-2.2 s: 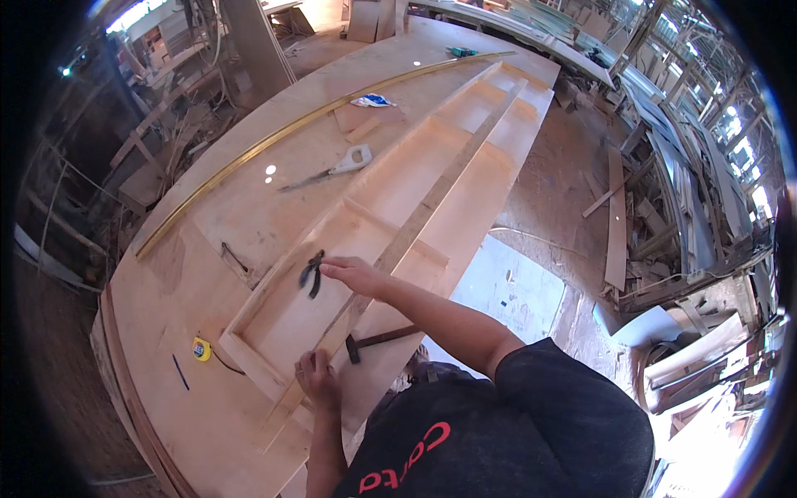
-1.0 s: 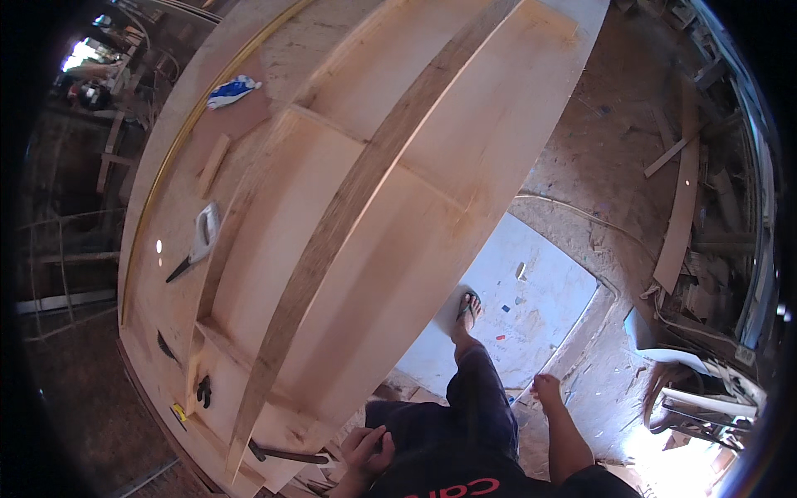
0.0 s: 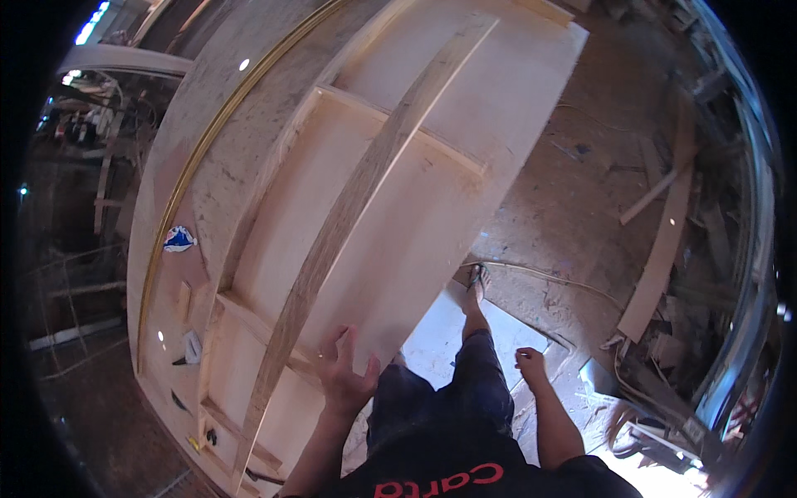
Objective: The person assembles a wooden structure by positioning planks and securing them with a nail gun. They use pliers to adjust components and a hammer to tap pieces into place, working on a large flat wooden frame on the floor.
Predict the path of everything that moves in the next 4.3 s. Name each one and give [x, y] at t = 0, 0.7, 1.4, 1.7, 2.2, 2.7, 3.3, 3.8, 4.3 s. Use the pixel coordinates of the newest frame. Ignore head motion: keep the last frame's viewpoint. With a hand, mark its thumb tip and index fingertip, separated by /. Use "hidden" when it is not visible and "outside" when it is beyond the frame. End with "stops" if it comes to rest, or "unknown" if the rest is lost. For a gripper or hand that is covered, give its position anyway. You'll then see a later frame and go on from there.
left hand: [372, 357]/[355, 331] [398, 363]/[357, 326] [403, 351]/[355, 315] [392, 337]/[348, 324] [400, 343]/[355, 340] [401, 362]/[351, 356] [409, 353]/[354, 348] [432, 328]/[389, 329] [410, 357]/[407, 364]
right hand: [516, 354]/[516, 352] [552, 227]/[556, 212] [580, 180]/[585, 180] [567, 94]/[572, 78] [609, 93]/[613, 96] [581, 55]/[580, 48] [565, 46]/[565, 46] [570, 47]/[578, 48] [469, 45]/[469, 43]

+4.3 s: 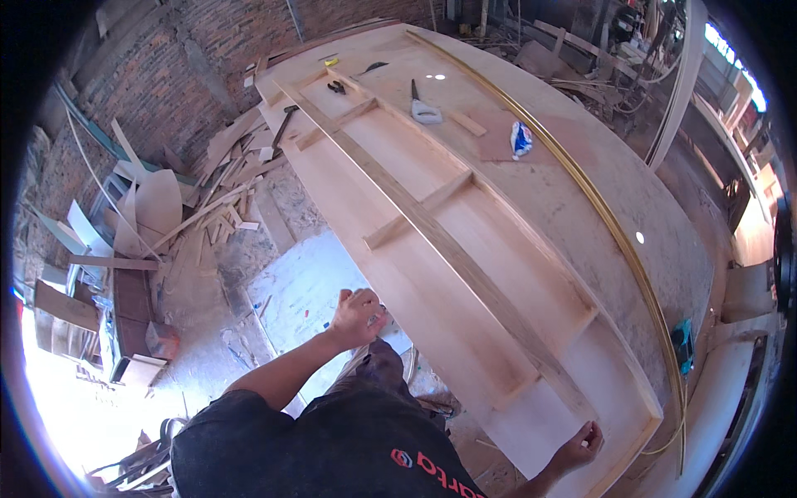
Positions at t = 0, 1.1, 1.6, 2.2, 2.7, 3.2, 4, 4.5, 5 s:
hand saw with white handle: [421, 107] [421, 112] [482, 120] outside outside outside outside outside outside
left hand: [384, 318]/[379, 314] [428, 131]/[431, 124] [480, 139]/[480, 123] outside outside outside outside [551, 488]/[545, 488] [548, 485]/[545, 487]
right hand: [590, 425]/[591, 425] [301, 439]/[298, 439] [321, 440]/[320, 441] outside outside outside outside outside outside

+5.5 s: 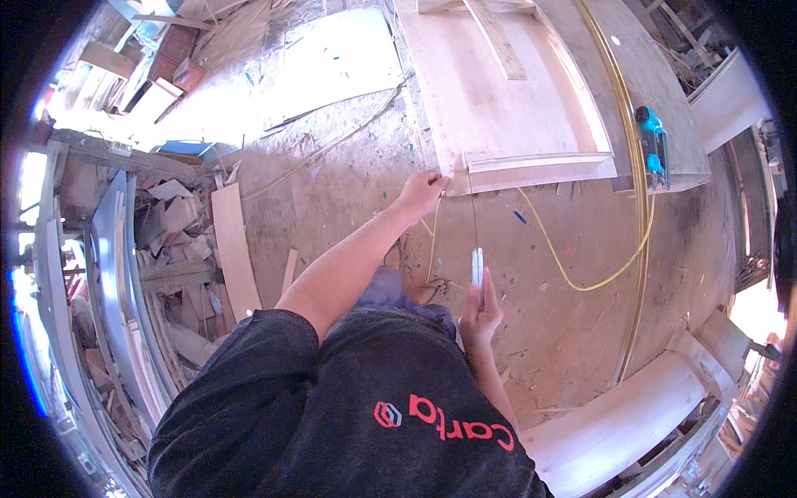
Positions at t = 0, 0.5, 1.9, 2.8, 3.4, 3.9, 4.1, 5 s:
hand saw with white handle: [477, 249] [470, 239] [537, 323] [540, 52] [551, 88] stops
long wooden plank: [496, 37] [496, 37] [496, 37] [496, 37] outside [457, 13] stops
left hand: [447, 180]/[445, 191] [444, 178]/[441, 191] [398, 208]/[394, 215] [289, 198]/[286, 200] [309, 110]/[307, 115] [316, 21]/[314, 24] [302, 23]/[297, 27] [291, 23]/[289, 28]
right hand: [476, 287]/[488, 269] [469, 276]/[482, 257] [526, 350]/[540, 326] [508, 67]/[531, 49] [481, 58]/[500, 42] [434, 8]/[447, 6] outside outside

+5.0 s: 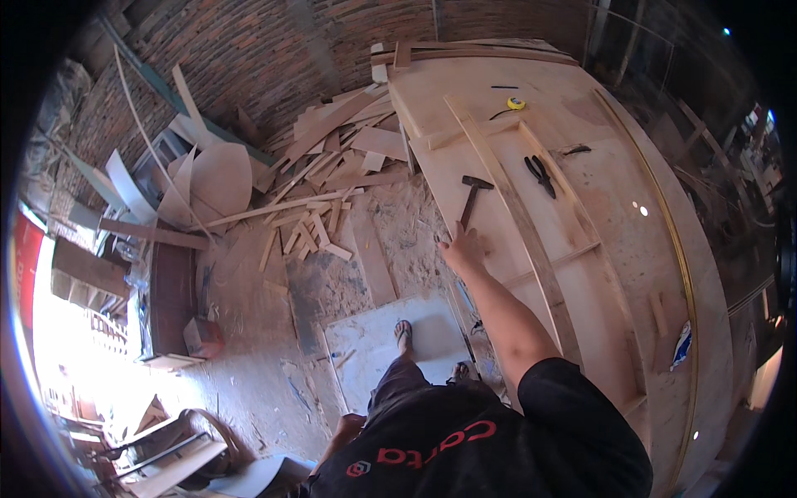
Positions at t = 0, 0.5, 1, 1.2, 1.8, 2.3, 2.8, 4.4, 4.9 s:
hammer with dark wooden handle: [470, 203] [481, 232] [596, 316] [600, 330] [592, 323] stops
long wooden plank: [544, 274] [544, 274] [544, 274] [544, 274] [544, 274] [544, 274] [542, 343] [485, 379] [478, 371]
left hand: [365, 418]/[363, 420] [337, 297]/[335, 301] [373, 320]/[366, 320] [376, 313]/[368, 314] [370, 294]/[364, 297] [386, 235]/[377, 230] [492, 206]/[521, 194] [463, 272]/[466, 268] [476, 273]/[479, 268]
right hand: [447, 246]/[463, 222] [488, 280]/[488, 266] [593, 360]/[600, 354] [601, 376]/[605, 370] [587, 400]/[599, 410] [541, 445]/[537, 451] [576, 387]/[571, 387] [535, 449]/[527, 457] [542, 450]/[531, 456]

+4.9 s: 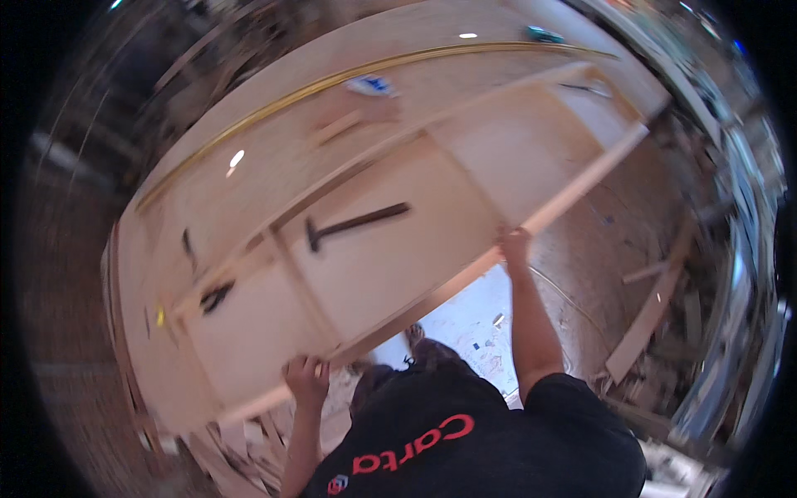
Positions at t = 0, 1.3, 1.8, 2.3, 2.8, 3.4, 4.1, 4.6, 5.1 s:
long wooden plank: [430, 300] [416, 307] [435, 295] [488, 246] [541, 203] [592, 165] [605, 157] [616, 149] [634, 134]
left hand: [326, 363]/[320, 363] [319, 387]/[300, 369] [330, 366]/[300, 341] [473, 286]/[459, 253] [556, 216]/[553, 187] [598, 164]/[594, 149] [601, 157]/[601, 154] [607, 157]/[605, 148] [635, 127]/[627, 115]
right hand: [498, 226]/[507, 233] [491, 237]/[508, 234] [479, 228]/[490, 232] [513, 206]/[510, 209] [562, 173]/[553, 181] [603, 143]/[598, 152] [627, 127]/[625, 124] [631, 131]/[625, 129] [631, 133]/[626, 133]

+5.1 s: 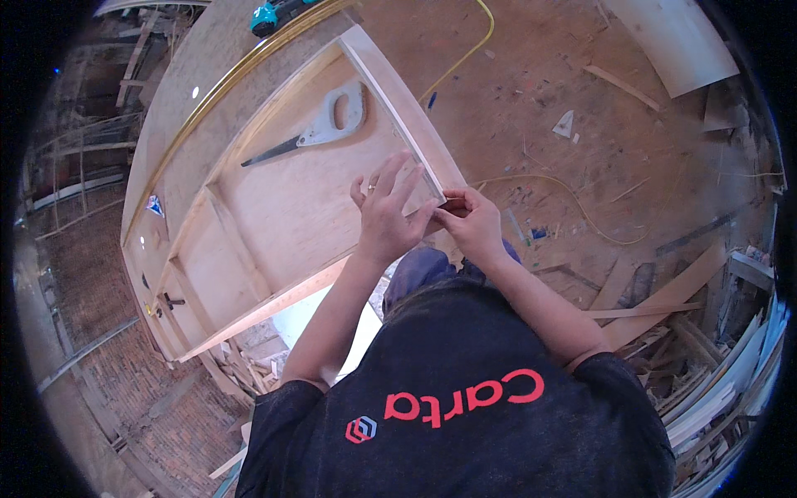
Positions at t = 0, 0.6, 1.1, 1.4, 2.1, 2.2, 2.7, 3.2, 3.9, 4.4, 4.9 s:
long wooden plank: [318, 283] [313, 283] [316, 282] [294, 293] [258, 297] [261, 299] [269, 293] [290, 298] stops
teal pneumatic nail gun: [279, 14] [279, 14] [279, 14] [279, 14] [283, 9] [283, 10] outside [546, 210] [495, 242] [495, 241] [498, 236]
left hand: [433, 207]/[420, 171] [433, 209]/[423, 172] [438, 207]/[428, 170] [445, 206]/[435, 170] [459, 216]/[447, 175] [459, 214]/[446, 173] [451, 211]/[442, 174] [443, 195]/[430, 159] [440, 194]/[424, 157] stops
right hand: [433, 211]/[444, 195] [445, 223]/[446, 195] [458, 217]/[451, 199] [465, 220]/[459, 200] [302, 8]/outside [303, 8]/outside outside [534, 227]/[544, 208] [493, 252]/[488, 227] [497, 247]/[491, 225] [501, 243]/[491, 221]

